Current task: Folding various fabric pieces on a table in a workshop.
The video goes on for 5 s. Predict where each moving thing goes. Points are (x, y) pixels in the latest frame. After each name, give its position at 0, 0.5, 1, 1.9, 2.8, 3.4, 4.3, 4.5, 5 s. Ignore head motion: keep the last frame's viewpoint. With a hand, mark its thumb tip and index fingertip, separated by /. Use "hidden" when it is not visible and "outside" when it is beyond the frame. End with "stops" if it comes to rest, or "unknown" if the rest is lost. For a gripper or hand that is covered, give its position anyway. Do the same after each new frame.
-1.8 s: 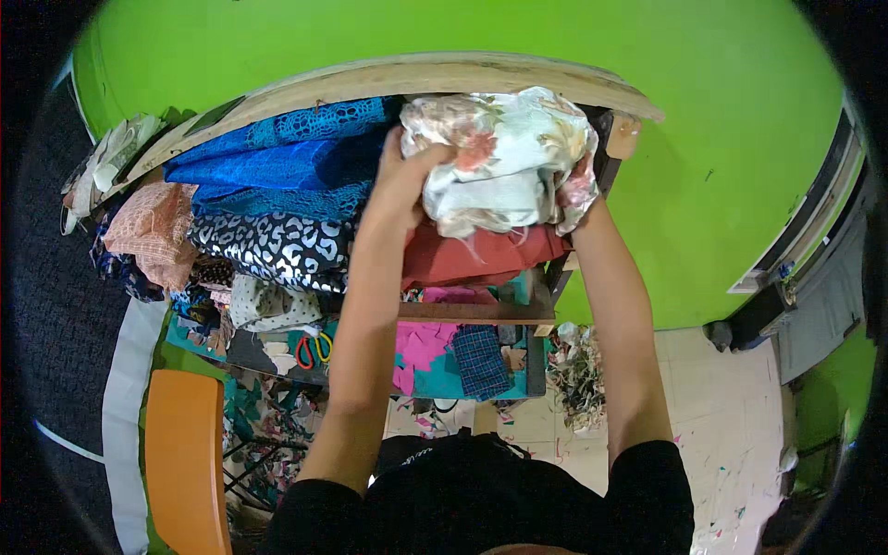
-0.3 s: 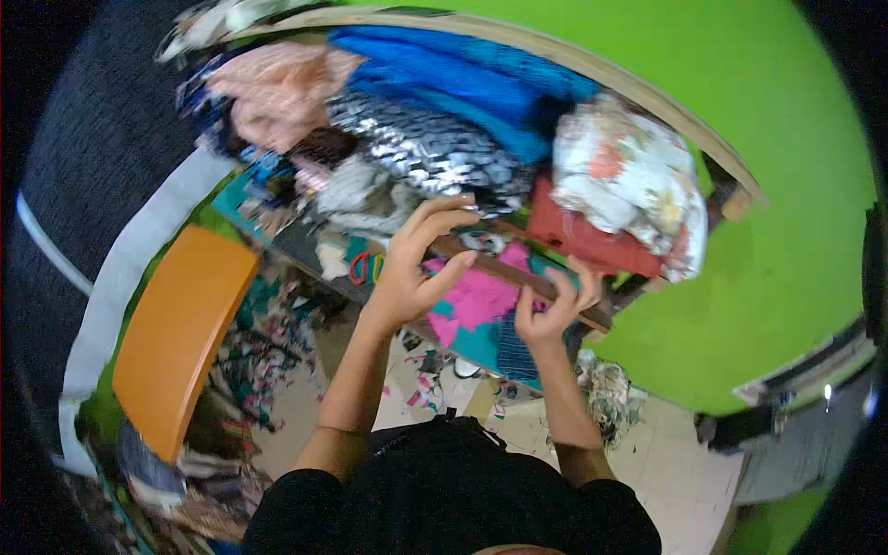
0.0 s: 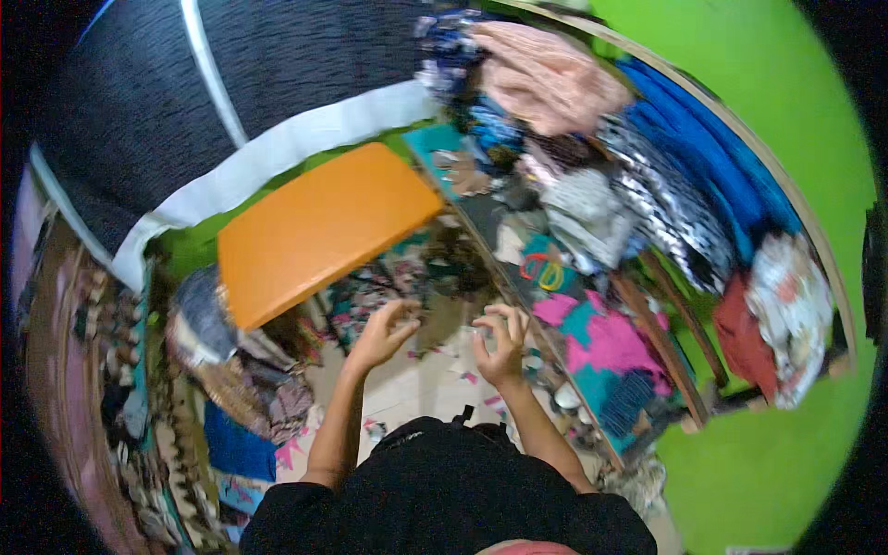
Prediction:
grey fabric with cream backing: (205, 316) (205, 316) (205, 316) (201, 293) (175, 299) (217, 277) (261, 267) (242, 271) (168, 189)
left hand: (417, 327)/(417, 309) (253, 387)/(247, 380) (228, 346)/(228, 352) (214, 314)/(205, 335) (191, 282)/(187, 286) (204, 321)/(197, 334) (258, 309)/(249, 326) (239, 317)/(231, 316) (130, 255)/(110, 255)
right hand: (478, 334)/(481, 324) (280, 363)/(276, 359) (248, 293)/(247, 292) (217, 312)/(220, 306) (186, 289)/(196, 289) (242, 213)/(241, 223) (295, 226)/(297, 229) (249, 215)/(250, 220) (278, 98)/(276, 98)

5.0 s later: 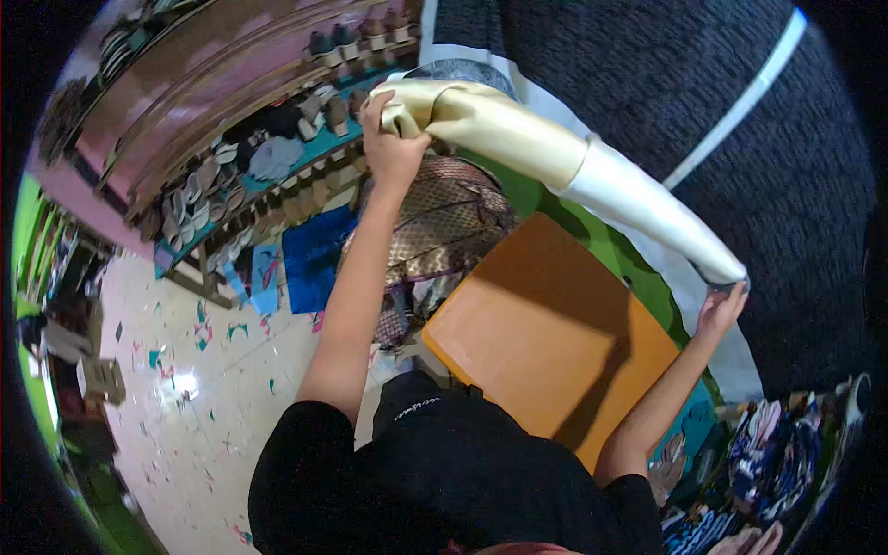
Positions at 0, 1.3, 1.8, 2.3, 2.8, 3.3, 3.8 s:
grey fabric with cream backing: (566, 160) (562, 298) (577, 290) (595, 292) (678, 305) (701, 328) (677, 343)
left hand: (426, 131)/(399, 97) (501, 278)/(482, 266) (516, 293)/(509, 271) (556, 307)/(550, 317) (703, 277)/(700, 258) (677, 296)/(684, 277) (614, 339)/(625, 327)
right hand: (736, 281)/(734, 271) (530, 370)/(564, 355) (556, 359)/(563, 354) (582, 353)/(597, 349) (701, 323)/(711, 320) (721, 359)/(735, 351) (642, 423)/(641, 419)

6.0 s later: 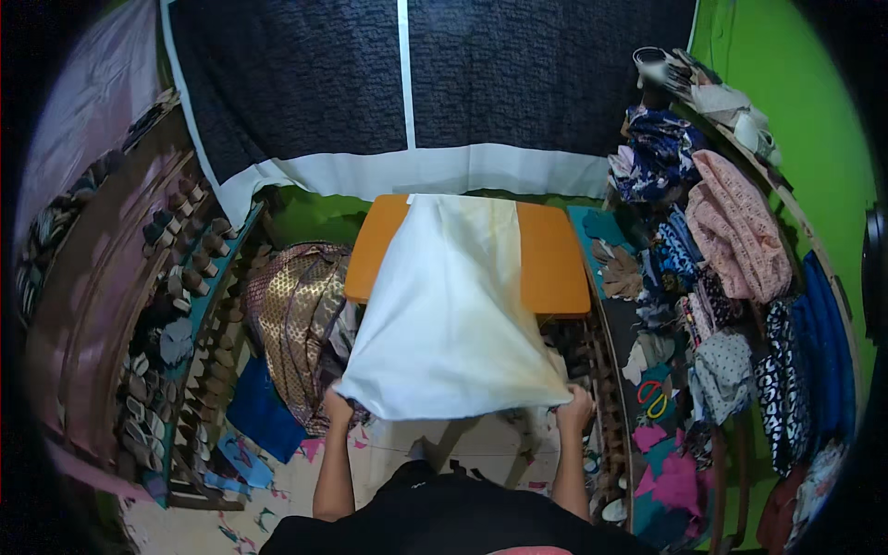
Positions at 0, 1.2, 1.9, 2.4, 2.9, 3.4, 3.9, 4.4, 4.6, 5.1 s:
grey fabric with cream backing: (455, 305) (516, 391) (493, 382) (490, 383) (498, 405) (493, 390) (477, 332) (459, 303) (457, 291) (484, 238)
left hand: (351, 380)/(352, 377) (363, 436)/(379, 429) (374, 458)/(367, 455) (374, 492)/(367, 495) (351, 475)/(358, 475) (419, 458)/(426, 447) (401, 391)/(406, 390) (368, 340)/(379, 340) (364, 318)/(374, 315) (411, 246)/(419, 249)
right hand: (571, 397)/(572, 389) (624, 451)/(630, 429) (614, 450)/(600, 451) (630, 445)/(617, 457) (642, 429)/(644, 437) (427, 471)/(422, 457) (400, 395)/(393, 380) (381, 331)/(381, 323) (385, 302)/(385, 295) (443, 233)/(440, 226)

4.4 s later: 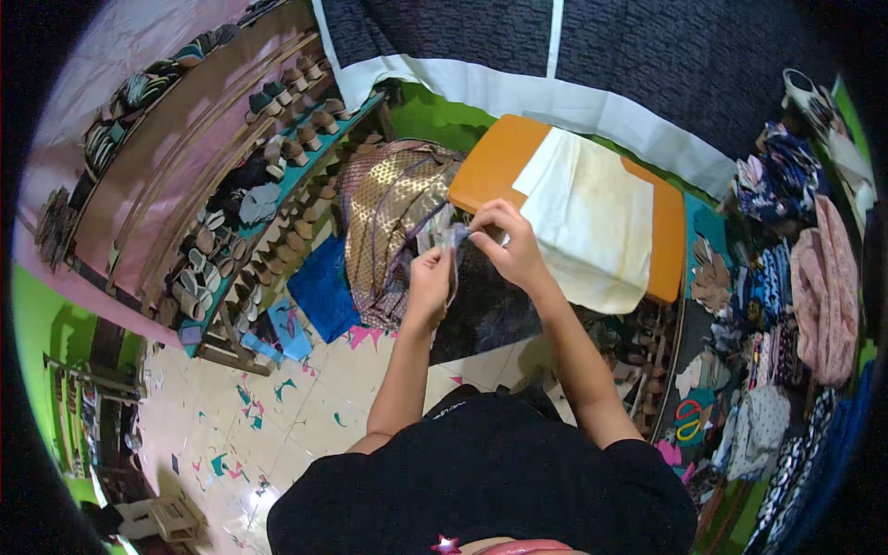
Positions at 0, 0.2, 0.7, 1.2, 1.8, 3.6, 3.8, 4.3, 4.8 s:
grey fabric with cream backing: (562, 239) (563, 226) (603, 185) (605, 179) (582, 205) (558, 285) (565, 289) (569, 296) (596, 233)
left hand: (457, 245)/(468, 249) (459, 222)/(470, 223) (527, 167)/(535, 173) (541, 170)/(532, 169) (497, 271)/(507, 277) (393, 284)/(393, 282) (399, 274)/(399, 274) (468, 271)/(472, 271) (556, 251)/(556, 250)
right hand: (475, 239)/(478, 232) (487, 212)/(489, 205) (564, 164)/(563, 157) (546, 159)/(545, 154) (514, 195)/(519, 151) (633, 435)/(633, 430) (643, 454)/(644, 446) (703, 398)/(702, 391) (578, 238)/(577, 236)

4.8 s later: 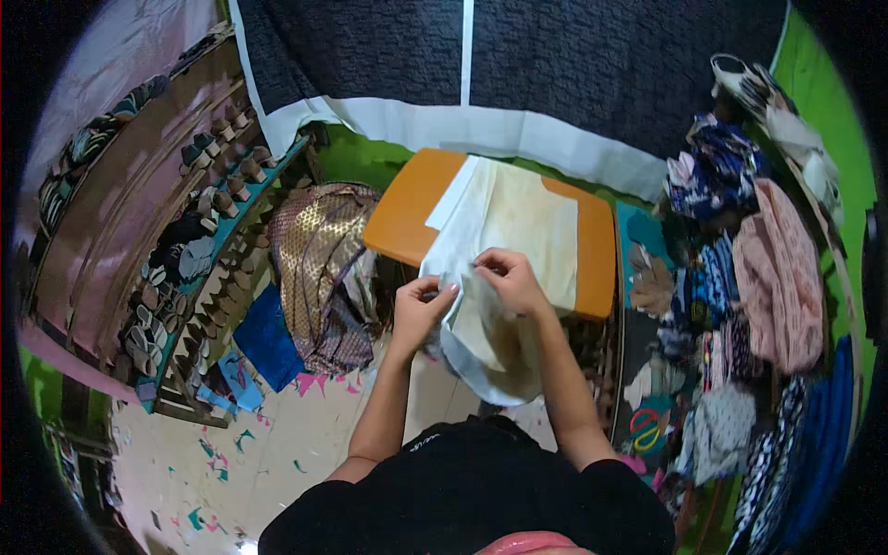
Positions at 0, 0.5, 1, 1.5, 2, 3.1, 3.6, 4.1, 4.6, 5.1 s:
grey fabric with cream backing: (497, 264) (516, 226) (523, 222) (464, 216) (515, 149) (513, 238) (543, 189) (528, 157) (555, 91) (560, 75)
left hand: (454, 289)/(455, 287) (473, 242)/(469, 239) (486, 239)/(438, 221) (389, 192)/(386, 183) (492, 62)/(496, 62) (431, 303)/(443, 285) (426, 222)/(430, 206) (469, 157)/(464, 139) (513, 49)/(519, 45) (510, 22)/(524, 19)
right hand: (477, 271)/(477, 269) (483, 233)/(487, 232) (442, 182)/(444, 178) (488, 109)/(491, 115) (609, 64)/(603, 70) (573, 323)/(572, 327) (608, 258)/(609, 260) (592, 178)/(588, 176) (616, 79)/(617, 76) (636, 55)/(636, 45)

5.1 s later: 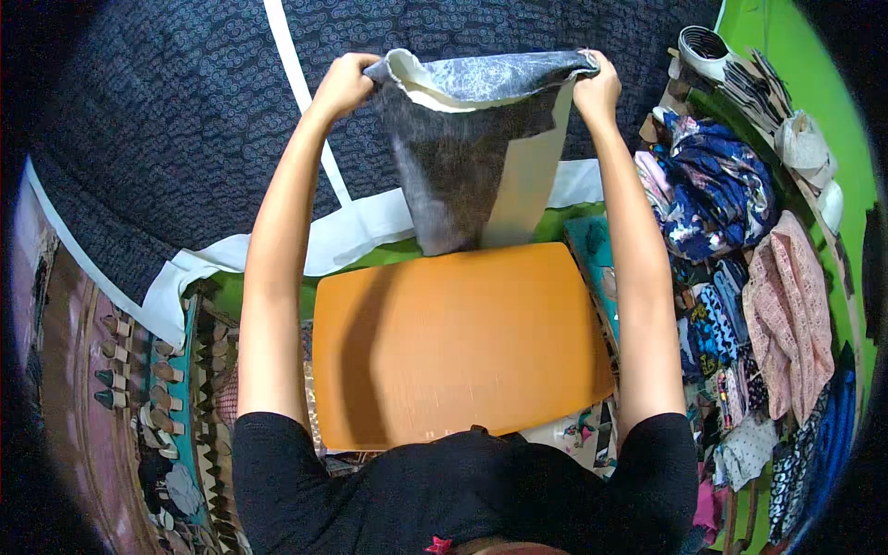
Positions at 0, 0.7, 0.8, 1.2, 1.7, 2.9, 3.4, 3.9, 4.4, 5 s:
grey fabric with cream backing: (475, 146) (454, 207) (442, 215) (426, 214) (458, 167) (521, 380) (499, 430) (483, 500) (476, 521) outside
left hand: (362, 78)/(383, 63) (406, 180)/(392, 133) (413, 168)/(405, 122) (422, 164)/(421, 160) (410, 144)/(401, 130) (352, 411)/(338, 394) (445, 516)/(452, 510) outside outside outside
right hand: (586, 70)/(583, 52) (419, 125)/(406, 109) (406, 150)/(388, 133) (438, 188)/(438, 174) (543, 124)/(539, 116) (672, 385)/(665, 355) (597, 476)/(593, 468) (577, 553)/(577, 546) outside outside

